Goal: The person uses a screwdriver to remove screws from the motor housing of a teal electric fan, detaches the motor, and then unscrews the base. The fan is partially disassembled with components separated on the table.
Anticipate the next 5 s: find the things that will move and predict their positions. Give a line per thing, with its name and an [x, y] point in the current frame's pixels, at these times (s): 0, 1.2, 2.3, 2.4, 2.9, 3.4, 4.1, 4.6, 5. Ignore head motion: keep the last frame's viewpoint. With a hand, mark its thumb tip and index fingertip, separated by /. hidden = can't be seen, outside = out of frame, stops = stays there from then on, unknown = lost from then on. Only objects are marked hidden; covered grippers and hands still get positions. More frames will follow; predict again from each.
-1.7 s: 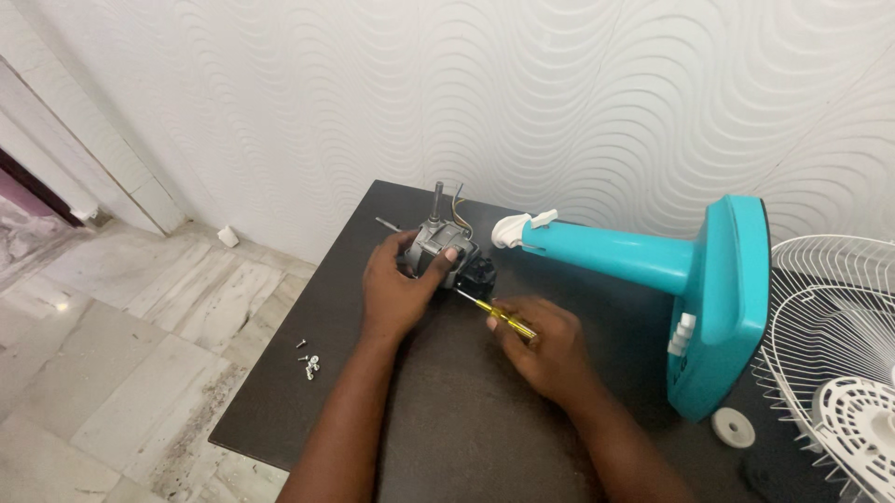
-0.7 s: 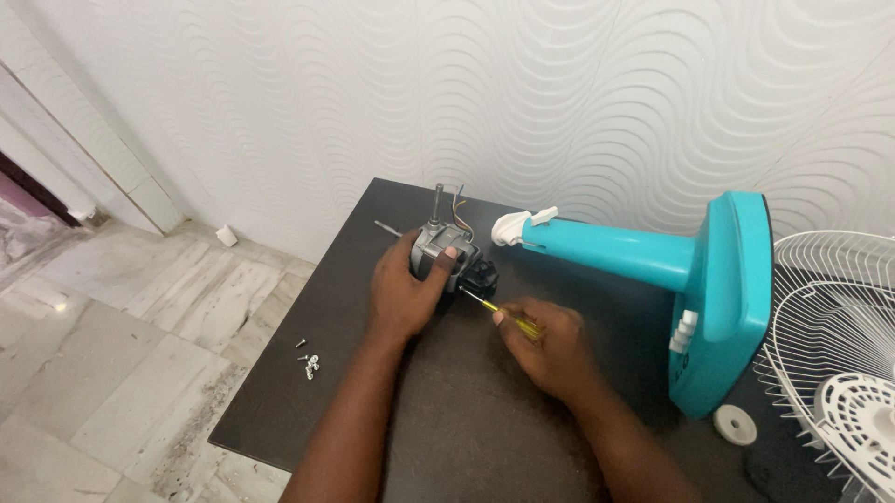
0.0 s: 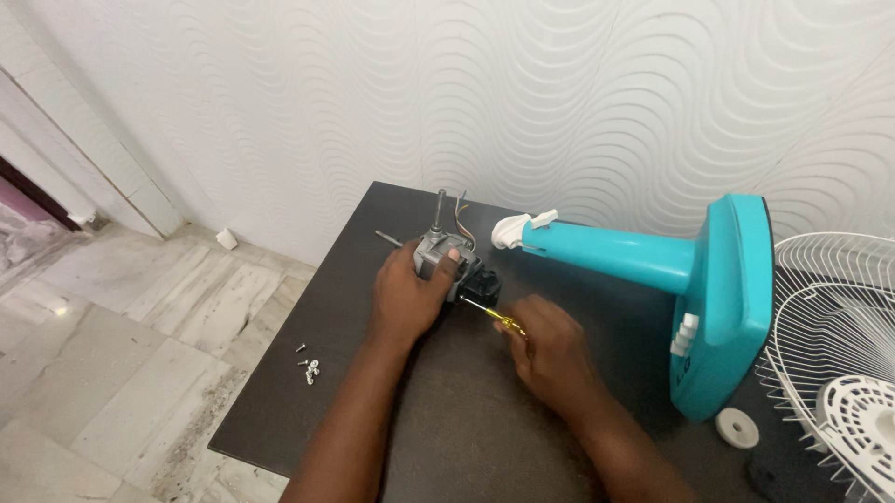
left hand: [455, 253]/[432, 242] [459, 255]/[425, 240] [468, 278]/[426, 233] [469, 276]/[426, 232] [466, 277]/[425, 237] [465, 274]/[426, 236] [467, 274]/[424, 237] [465, 274]/[422, 238] [476, 285]/[431, 234]
right hand: [498, 325]/[506, 317] [500, 324]/[504, 302] [507, 332]/[508, 290] [509, 333]/[507, 292] [511, 333]/[508, 293] [508, 334]/[508, 292] [505, 333]/[500, 290] [498, 335]/[499, 312] [499, 330]/[507, 309]

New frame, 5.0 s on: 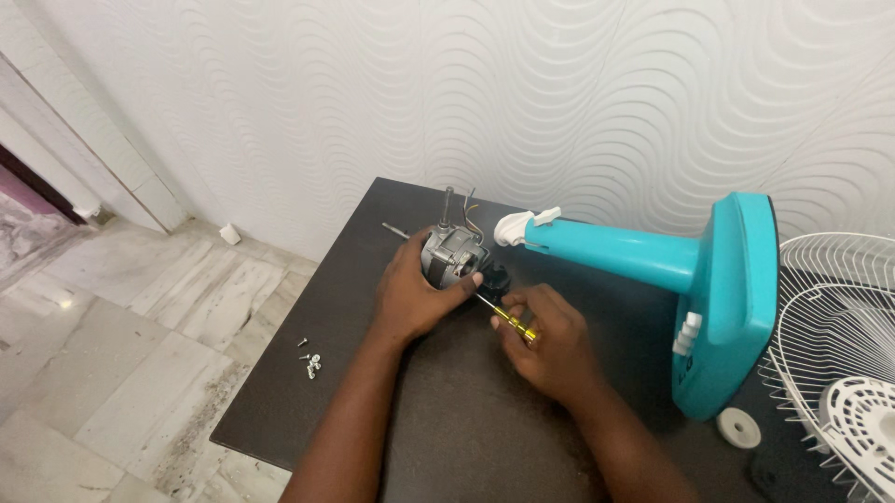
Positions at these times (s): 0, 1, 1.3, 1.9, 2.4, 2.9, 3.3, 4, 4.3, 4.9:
left hand: [478, 280]/[434, 229] [479, 279]/[430, 231] [480, 291]/[430, 221] [476, 288]/[431, 229] [476, 281]/[430, 229] [476, 279]/[430, 228] [476, 280]/[430, 227] [477, 291]/[432, 228] [470, 300]/[430, 227] [472, 302]/[427, 223]
right hand: [501, 325]/[509, 304] [509, 327]/[515, 286] [516, 324]/[518, 286] [513, 329]/[516, 287] [516, 328]/[514, 288] [511, 329]/[513, 288] [511, 329]/[510, 291] [512, 332]/[510, 290] [512, 326]/[505, 288] [514, 328]/[513, 288]

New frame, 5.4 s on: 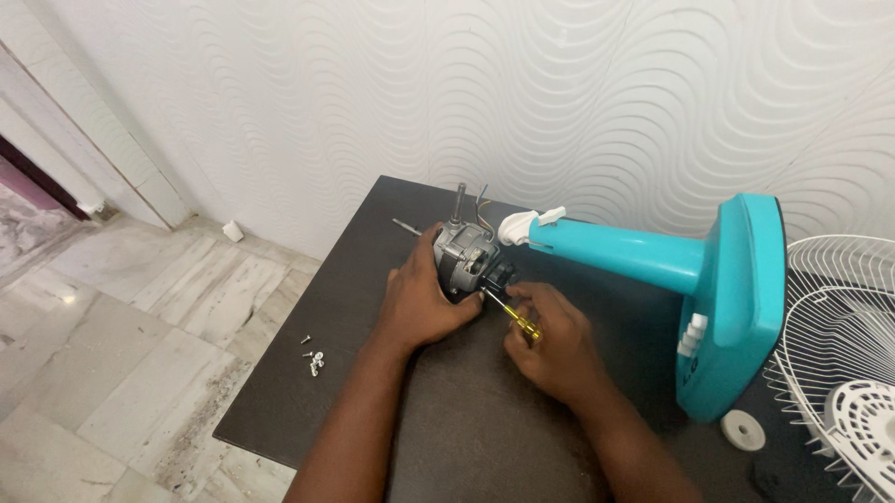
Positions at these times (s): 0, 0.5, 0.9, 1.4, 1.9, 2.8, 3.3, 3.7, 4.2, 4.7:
yellow-handled screwdriver: [513, 314] [513, 312] [514, 312] [515, 312] [512, 311] [516, 312] [516, 311] [520, 306] [517, 312] [498, 330]
black plastic gearbox: [499, 275] [498, 276] [500, 277] [499, 277] [500, 276] [500, 275] [501, 277] [508, 282] [517, 285] [517, 283]
left hand: [477, 300]/[434, 221] [477, 299]/[435, 224] [477, 299]/[436, 224] [477, 298]/[436, 224] [478, 298]/[434, 224] [478, 298]/[436, 224] [477, 298]/[435, 223] [483, 308]/[448, 234] [492, 312]/[456, 234] [492, 307]/[452, 233]
right hand: [515, 332]/[512, 289] [516, 326]/[515, 284] [517, 319]/[519, 278] [520, 320]/[523, 277] [516, 324]/[519, 275] [517, 322]/[522, 272] [513, 320]/[515, 300] [503, 319]/[510, 300] [506, 318]/[512, 304] [488, 344]/[488, 325]

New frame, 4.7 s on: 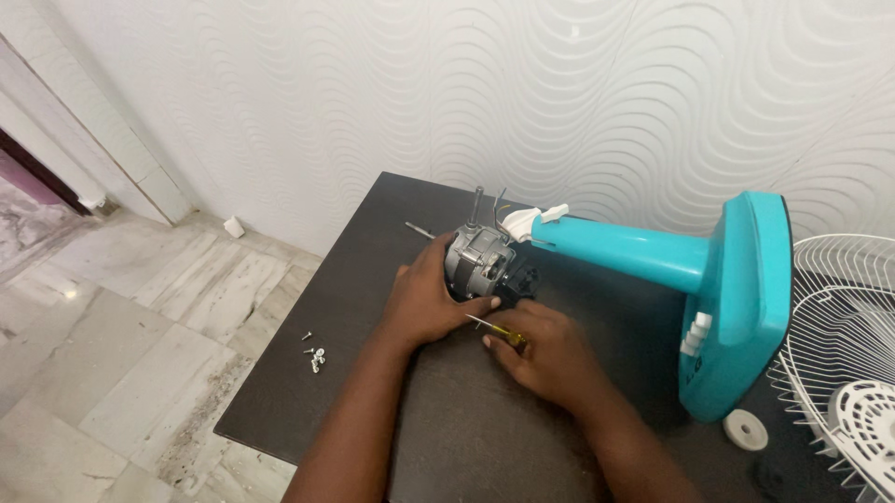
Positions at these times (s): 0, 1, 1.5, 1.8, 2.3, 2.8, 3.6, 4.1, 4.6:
yellow-handled screwdriver: [499, 330] [499, 329] [498, 329] [501, 327] [544, 288] [546, 287] [558, 285] [546, 289] [525, 304]
grey metal fan motor: [475, 261] [473, 262] [474, 262] [473, 260] [475, 259] [476, 259] [463, 252] [458, 248] [455, 247]
left hand: [494, 306]/[454, 232] [497, 308]/[453, 233] [498, 303]/[454, 233] [498, 302]/[453, 234] [496, 299]/[451, 232] [495, 301]/[451, 233] [484, 290]/[434, 226] [479, 283]/[426, 225] [484, 281]/[425, 228]
right hand: [490, 344]/[490, 325] [494, 340]/[500, 331] [494, 341]/[501, 333] [491, 338]/[504, 328] [515, 308]/[541, 258] [526, 300]/[540, 273] [538, 305]/[551, 292] [539, 312]/[543, 299] [512, 325]/[521, 319]

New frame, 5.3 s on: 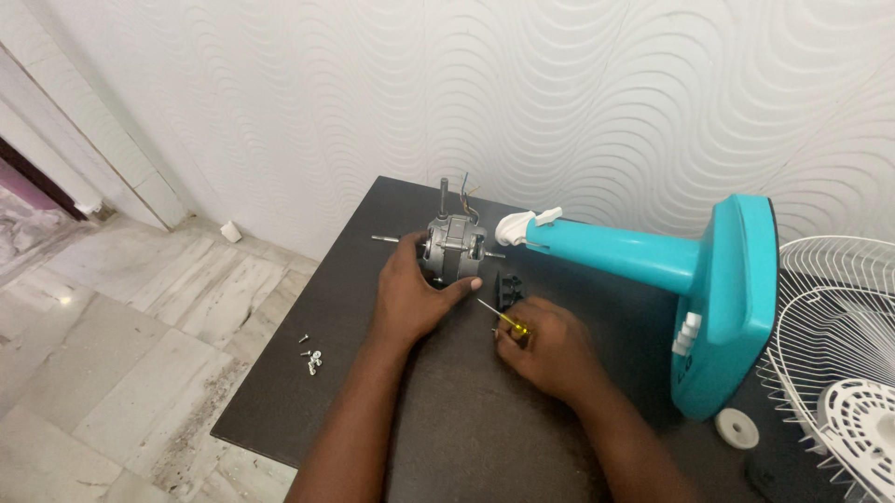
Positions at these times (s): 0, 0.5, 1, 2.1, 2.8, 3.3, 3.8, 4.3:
yellow-handled screwdriver: [505, 319] [505, 317] [505, 313] [505, 314] [504, 314] [506, 312] [508, 312] [520, 302]
left hand: [477, 283]/[422, 234] [455, 298]/[431, 288] [489, 331]/[483, 322] [490, 337]/[486, 320] [495, 323]/[482, 315] [491, 329]/[487, 319] [485, 329]/[484, 316] [505, 351]/[499, 316]
right hand: [503, 344]/[506, 331] [504, 340]/[508, 330] [502, 333]/[507, 317] [505, 331]/[507, 321] [506, 324]/[507, 314] [509, 326]/[508, 317] [508, 330]/[509, 322] [518, 319]/[516, 310]

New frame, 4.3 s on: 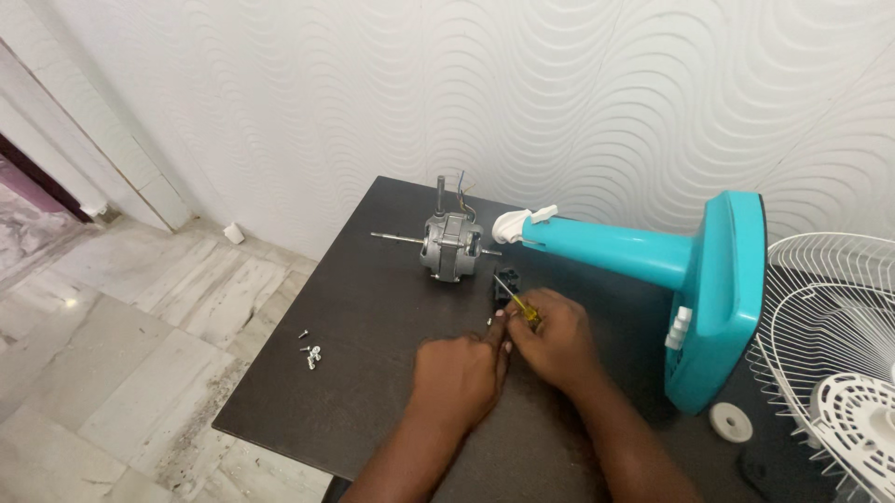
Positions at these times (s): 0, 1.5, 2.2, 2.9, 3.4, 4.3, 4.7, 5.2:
yellow-handled screwdriver: [519, 300] [519, 302] [518, 303] [523, 295] [538, 285] [546, 282] stops
small silver screw: [489, 321] [357, 326] [316, 341] stops
left hand: [504, 349]/[499, 314] [384, 348]/[361, 322] [353, 350]/[316, 336] [398, 352]/[398, 316] [501, 321]/[494, 282] [522, 313]/[495, 253] [516, 306]/[498, 279] [509, 305]/[499, 287]
right hand: [517, 317]/[515, 308] [518, 318]/[518, 310] [516, 319]/[515, 310] [513, 306]/[527, 310] [521, 292]/[529, 275] [535, 290]/[537, 280] [534, 293]/[540, 287] [540, 287]/[547, 289]

